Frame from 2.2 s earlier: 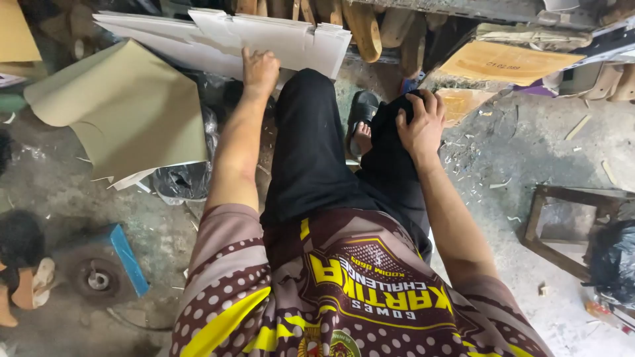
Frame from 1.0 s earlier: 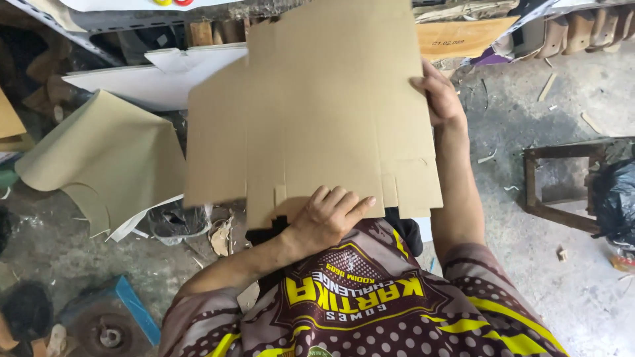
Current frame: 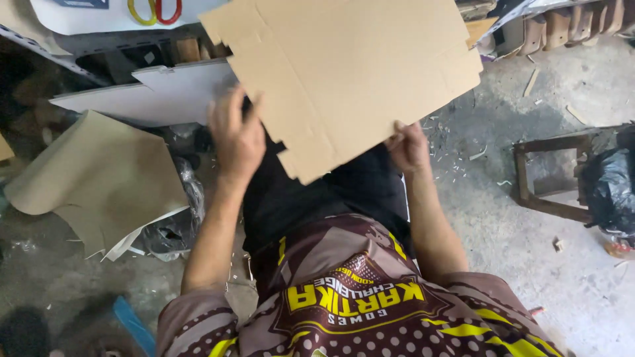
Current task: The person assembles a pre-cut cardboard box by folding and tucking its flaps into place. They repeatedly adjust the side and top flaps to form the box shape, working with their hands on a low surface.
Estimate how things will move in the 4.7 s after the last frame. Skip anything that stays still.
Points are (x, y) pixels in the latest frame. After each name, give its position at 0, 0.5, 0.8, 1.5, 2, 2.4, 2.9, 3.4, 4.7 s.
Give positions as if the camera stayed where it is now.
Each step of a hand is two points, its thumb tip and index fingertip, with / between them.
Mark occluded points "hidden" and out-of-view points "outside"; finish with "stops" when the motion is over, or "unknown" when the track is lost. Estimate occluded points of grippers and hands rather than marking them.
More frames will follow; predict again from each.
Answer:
brown and white die-cut cardboard box blank: (352, 60) (313, 78) (314, 103) (316, 105) (311, 105) (311, 104) (317, 98) (313, 101) (308, 101)
left hand: (255, 115)/(262, 98) (233, 120)/(229, 119) (239, 128)/(233, 127) (390, 139)/(389, 123) (393, 131)/(400, 125) (396, 127)/(391, 129) (224, 118)/(225, 112) (228, 157)/(237, 158) (247, 149)/(248, 156)
right hand: (396, 126)/(400, 109) (328, 144)/(327, 144) (352, 165)/(345, 161) (406, 128)/(408, 137) (407, 131)/(407, 137) (403, 132)/(409, 138) (422, 132)/(424, 127) (311, 147)/(309, 129) (266, 155)/(248, 150)

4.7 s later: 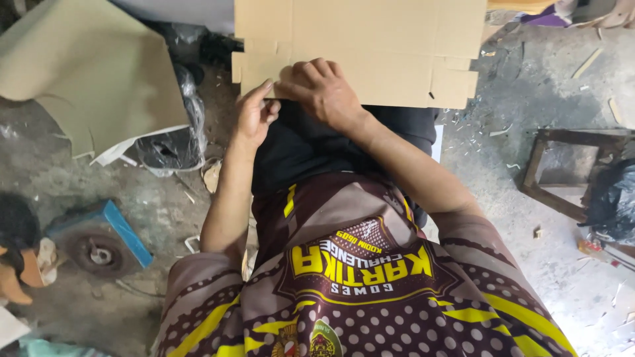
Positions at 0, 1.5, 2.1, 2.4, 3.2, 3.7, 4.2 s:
brown and white die-cut cardboard box blank: (362, 35) (355, 26) (358, 38) (364, 38) (375, 37) (359, 25) (361, 20)
left hand: (273, 81)/(272, 90) (247, 93)/(241, 99) (327, 122)/(334, 77) (314, 116)/(334, 89) (322, 58)/(302, 66) (322, 49)/outside (323, 48)/outside
right hand: (296, 94)/(276, 83) (514, 99)/(514, 91) (392, 118)/(396, 82) (399, 117)/(397, 98) (415, 63)/(414, 60) (398, 49)/(418, 10) (318, 107)/(332, 64)

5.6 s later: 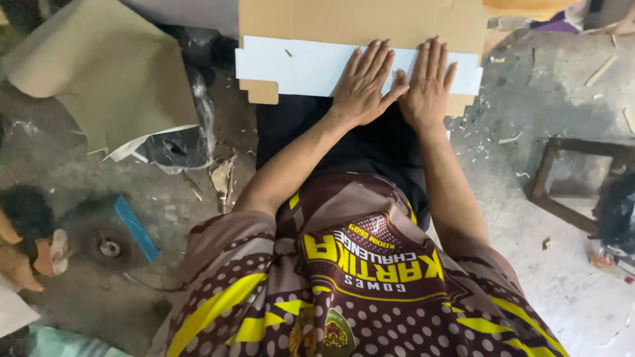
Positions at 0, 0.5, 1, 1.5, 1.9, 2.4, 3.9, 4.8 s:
brown and white die-cut cardboard box blank: (359, 25) (359, 18) (375, 4) (387, 1) (376, 4) (369, 25) (362, 29) (371, 36)
left hand: (405, 91)/(393, 48) (292, 47)/(264, 10) (297, 36)/(288, 3) (321, 116)/(321, 92) outside (242, 68)/(238, 54) (289, 12)/outside outside/(260, 4)
right hand: (400, 69)/(426, 43) (398, 66)/(425, 40) (408, 85)/(422, 53) (437, 117)/(443, 102) (496, 42)/(503, 34) (474, 94)/(467, 85) (429, 46)/outside (465, 23)/(476, 29)

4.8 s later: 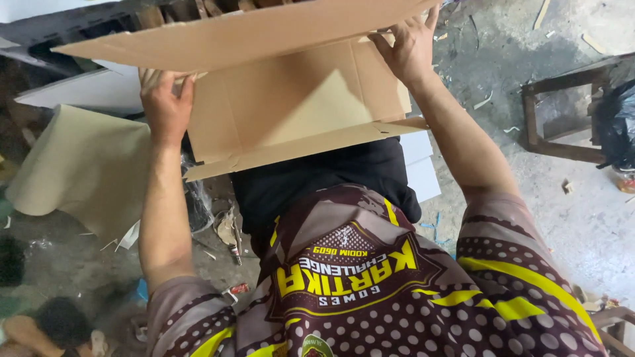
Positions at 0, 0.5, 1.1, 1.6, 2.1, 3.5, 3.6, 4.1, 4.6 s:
brown and white die-cut cardboard box blank: (293, 69) (291, 73) (309, 114) (313, 130) (302, 113) (300, 113) (294, 119) (309, 116) (305, 120)
left hand: (192, 73)/(186, 79) (195, 74)/(180, 93) (206, 105)/(215, 93) (202, 121)/(221, 108) (267, 97)/(256, 69) (254, 106)/(226, 82) (253, 107)/(225, 84) (235, 119)/(234, 101) (211, 139)/(228, 108)
right hand: (371, 29)/(383, 30) (392, 40)/(416, 5) (423, 108)/(424, 106) (375, 112)/(373, 87) (346, 93)/(341, 69) (246, 106)/(250, 73) (273, 94)/(278, 60) (387, 75)/(384, 50) (382, 84)/(368, 64)

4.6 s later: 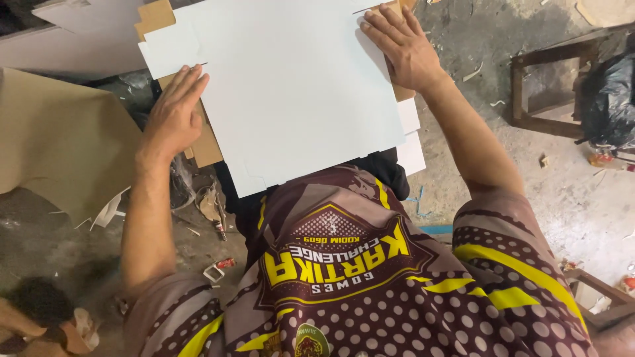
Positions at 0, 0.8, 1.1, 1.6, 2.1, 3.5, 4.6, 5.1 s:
brown and white die-cut cardboard box blank: (293, 89) (293, 96) (295, 98) (295, 98) (295, 94) (280, 63) (296, 56) (294, 63)
left hand: (188, 109)/(205, 74) (198, 123)/(209, 81) (192, 122)/(209, 88) (191, 119)/(208, 87) (197, 106)/(210, 96) (196, 45)/(182, 68) (262, 98)/(241, 56) (271, 94)/(243, 57)
right hand: (378, 49)/(364, 25) (363, 91)/(360, 49) (369, 78)/(362, 47) (367, 86)/(357, 44) (367, 72)/(359, 58) (339, 16)/outside (235, 96)/(239, 46) (346, 47)/(371, 7)

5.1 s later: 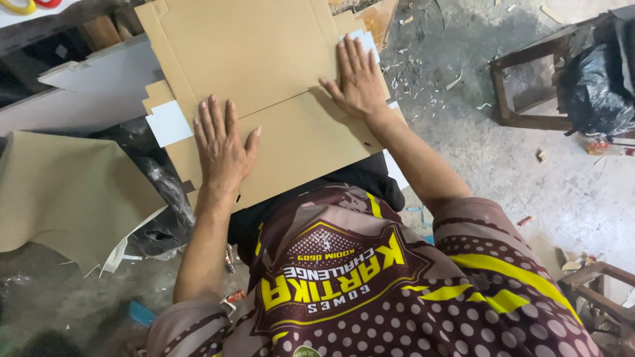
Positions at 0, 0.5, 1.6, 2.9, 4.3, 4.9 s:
brown and white die-cut cardboard box blank: (276, 99) (275, 97) (259, 100) (265, 91) (256, 91) (251, 95)
left hand: (257, 129)/(228, 99) (253, 130)/(227, 97) (236, 113)/(203, 85) (201, 115)/(157, 96) (183, 99)/(169, 81) (180, 102)/(169, 88)
right hand: (321, 79)/(340, 41) (249, 118)/(250, 76) (297, 82)/(307, 48) (338, 54)/(349, 22) (337, 60)/(344, 45) (333, 60)/(328, 55)

